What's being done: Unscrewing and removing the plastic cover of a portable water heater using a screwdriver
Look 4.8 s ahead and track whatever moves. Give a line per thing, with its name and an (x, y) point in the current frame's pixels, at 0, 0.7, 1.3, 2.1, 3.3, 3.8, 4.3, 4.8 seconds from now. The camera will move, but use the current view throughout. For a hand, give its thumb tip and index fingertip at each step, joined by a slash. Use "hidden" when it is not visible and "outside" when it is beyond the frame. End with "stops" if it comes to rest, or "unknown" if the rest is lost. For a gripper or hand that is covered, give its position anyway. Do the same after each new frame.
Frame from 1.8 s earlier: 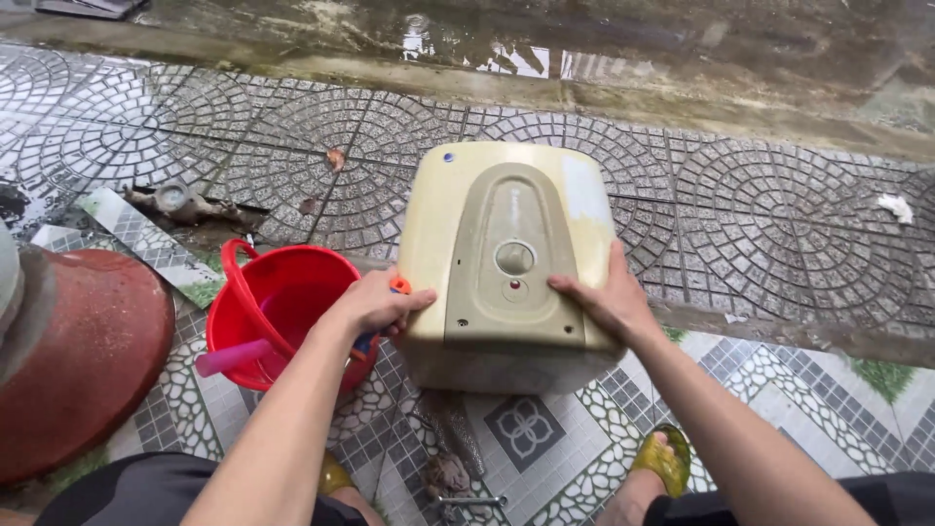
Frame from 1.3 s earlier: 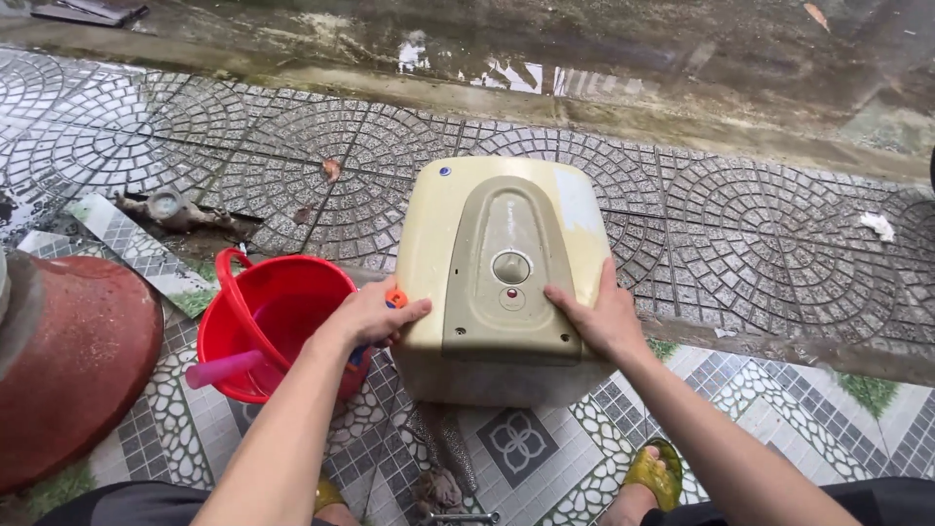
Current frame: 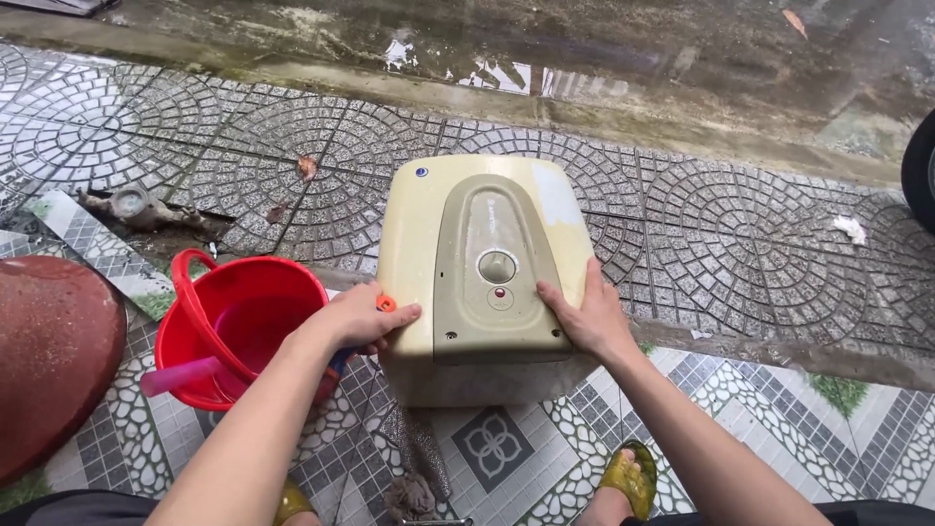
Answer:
orange and blue screwdriver: (367, 327) (450, 234) (475, 257) (459, 256) (436, 233) (441, 233) (433, 233) (432, 235)
left hand: (420, 310)/(388, 315) (479, 236)/(479, 183) (464, 271)/(521, 215) (490, 264)/(492, 208) (465, 245)/(471, 168) (454, 240)/(473, 188) (458, 237)/(468, 184) (450, 228)/(465, 169)
right hand: (537, 277)/(595, 259) (448, 315)/(455, 315) (459, 331)/(451, 331) (468, 366)/(471, 291) (439, 273)/(460, 180) (438, 262)/(457, 180) (433, 269)/(463, 167) (447, 250)/(474, 163)

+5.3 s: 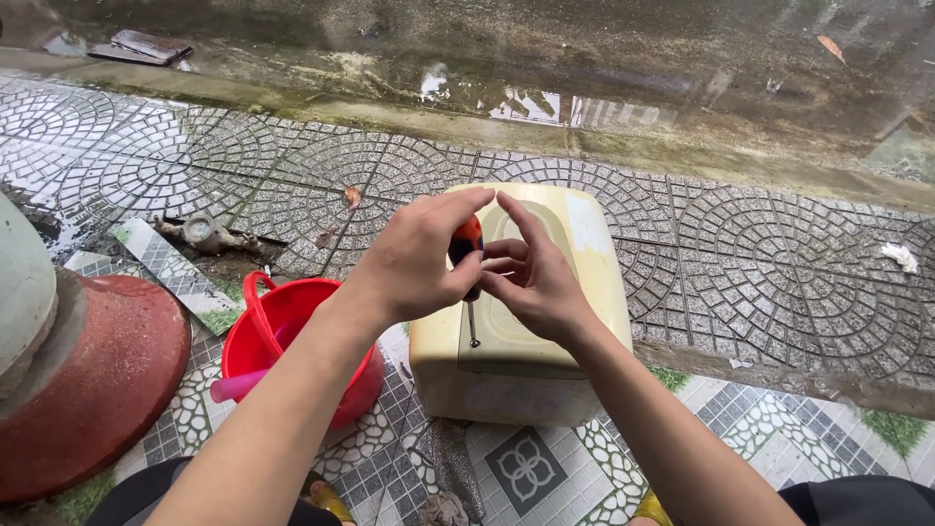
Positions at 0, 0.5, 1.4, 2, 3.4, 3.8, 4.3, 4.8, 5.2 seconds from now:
orange and blue screwdriver: (467, 260) (464, 260) (461, 283) (474, 272) (478, 259) (463, 239) (393, 197) (396, 252) (449, 245)
small metal screw: (475, 343) (475, 343) (475, 343) (475, 343) hidden (476, 329) (531, 304) (587, 278) (631, 258)
left hand: (480, 252)/(498, 195) (477, 246)/(493, 192) (499, 248)/(500, 219) (508, 274)/(514, 224) (499, 254)/(505, 197) (491, 221)/(483, 160) (367, 133)/(350, 103) (407, 171)/(407, 148) (441, 174)/(415, 163)
right hand: (475, 279)/(502, 198) (471, 286)/(498, 205) (452, 315)/(467, 227) (490, 352)/(484, 323) (469, 347)/(481, 339) (473, 330)/(470, 329) (683, 255)/(689, 255) (706, 251)/(706, 253) (635, 265)/(632, 252)

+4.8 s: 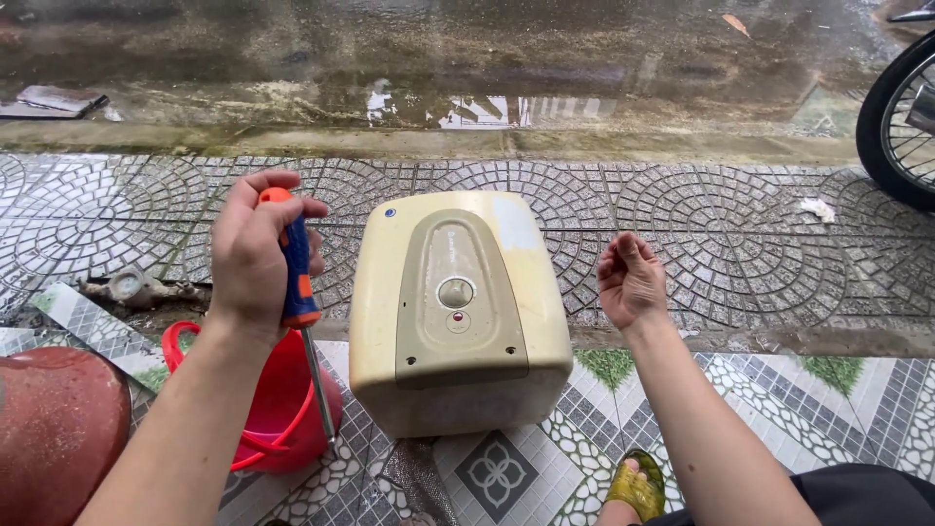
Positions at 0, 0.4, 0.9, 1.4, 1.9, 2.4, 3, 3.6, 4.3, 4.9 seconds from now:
cream portable water heater: (459, 311) (459, 311) (459, 311) (459, 311) (459, 311) (459, 311) (459, 311) (459, 311) (460, 296) (449, 266)
orange and blue screwdriver: (297, 285) (355, 269) (471, 290) (470, 271) (430, 247) (376, 255) (361, 253) (344, 285) hidden hidden
small metal screw: (508, 279) (546, 253) (514, 289) (520, 318) hidden hidden hidden hidden hidden hidden
left hand: (292, 202)/(293, 178) (331, 200)/(307, 192) (494, 276)/(476, 247) (495, 256)/(477, 227) (443, 240)/(429, 214) (369, 237)/(345, 217) (354, 231)/(330, 209) (362, 289)/(372, 284) (422, 389)/(436, 299) (399, 258)/(398, 213)
right hand: (625, 235)/(626, 236) (559, 258)/(555, 245) (512, 288)/(519, 270) (521, 323)/(521, 313) (564, 257)/(569, 264) (572, 249)/(573, 257) (574, 248)/(573, 258) (576, 248)/(575, 255) (724, 232)/(709, 235) (687, 240)/(688, 240)

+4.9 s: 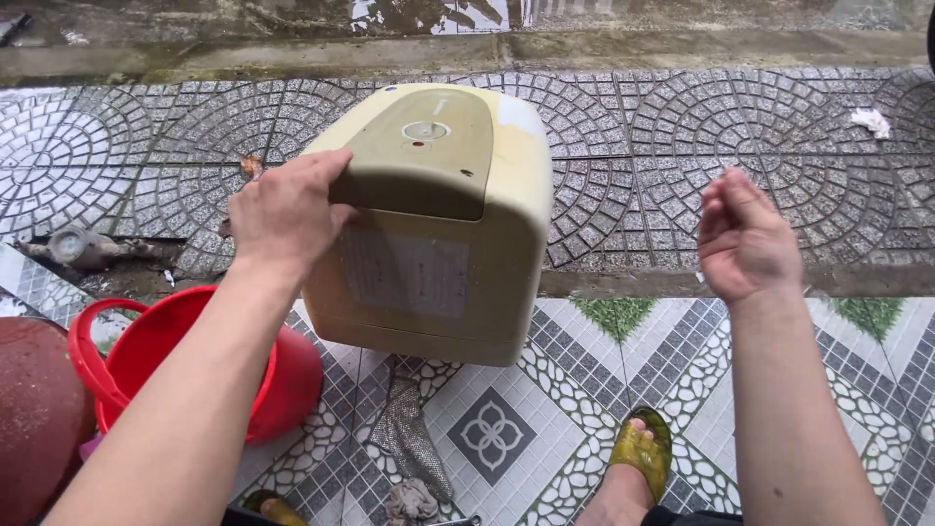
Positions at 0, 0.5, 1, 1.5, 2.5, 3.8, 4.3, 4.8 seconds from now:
cream portable water heater: (427, 216) (431, 205) (456, 214) (449, 216) (440, 221) (436, 207) (452, 227) (456, 211)
left hand: (356, 214)/(349, 155) (364, 189)/(350, 137) (431, 282)/(429, 245) (403, 298)/(394, 275) (407, 297)/(387, 272) (393, 305)/(330, 250) (403, 342)/(348, 281) (404, 298)/(349, 251)
right hand: (731, 177)/(733, 176) (493, 229)/(495, 207) (602, 229)/(602, 220) (588, 293)/(586, 282) (580, 264)/(577, 255) (571, 239)/(569, 231) (587, 283)/(591, 273) (586, 258)/(587, 249)

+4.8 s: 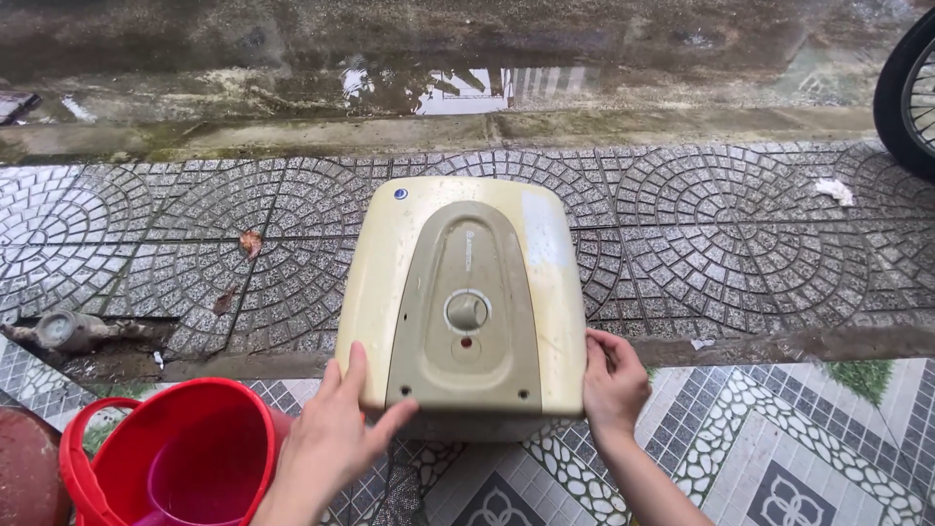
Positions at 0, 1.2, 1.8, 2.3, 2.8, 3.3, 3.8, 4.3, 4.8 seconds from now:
orange and blue screwdriver: hidden (542, 293) (549, 286) (554, 293) (536, 293) (499, 300) (512, 297) (550, 304) (516, 299)
left hand: (413, 395)/(356, 344) (552, 300)/(561, 270) (549, 314)/(554, 266) (553, 314)/(564, 259) (547, 311)/(560, 242) (529, 280)/(504, 234) (534, 288)/(520, 243) (541, 314)/(584, 240) (518, 305)/(535, 221)
right hand: (590, 343)/(590, 334) (584, 321)/(580, 313) stops

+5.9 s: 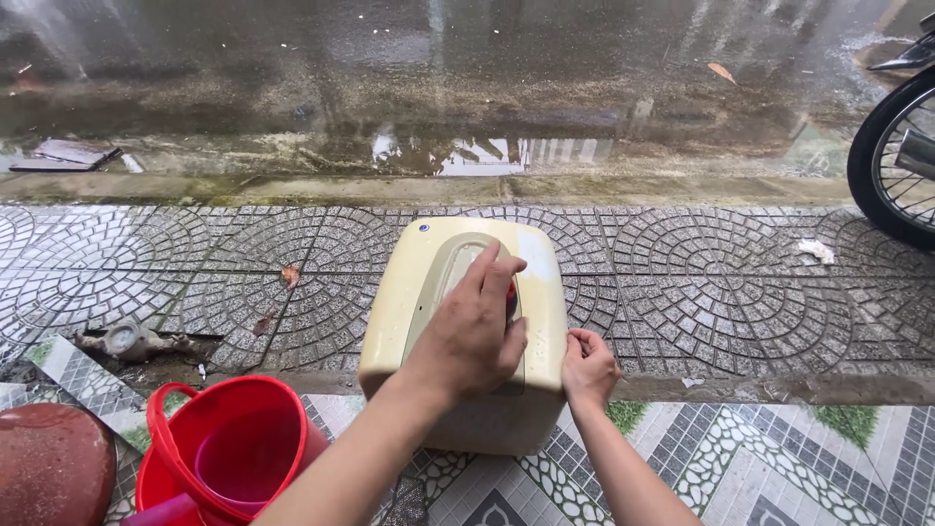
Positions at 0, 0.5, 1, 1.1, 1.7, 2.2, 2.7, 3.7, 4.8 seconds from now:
orange and blue screwdriver: (511, 304) (508, 289) (507, 285) (508, 288) (511, 291) (511, 288) (540, 272) (520, 279) (513, 275)
left hand: (520, 320)/(520, 265) (515, 300)/(513, 236) (510, 278)/(516, 223) (501, 280)/(516, 223) (504, 285)/(515, 224) (505, 286)/(516, 228) (403, 333)/(385, 313) (361, 380)/(336, 358) (370, 377)/(339, 346)
right hand: (573, 339)/(570, 333) (565, 330)/(561, 334) (534, 260)/(524, 262) (511, 279)/(507, 279) (502, 323)/(496, 317) (502, 319)/(492, 309) (522, 297)/(519, 293) (496, 295)/(492, 300) (490, 298)/(487, 298)

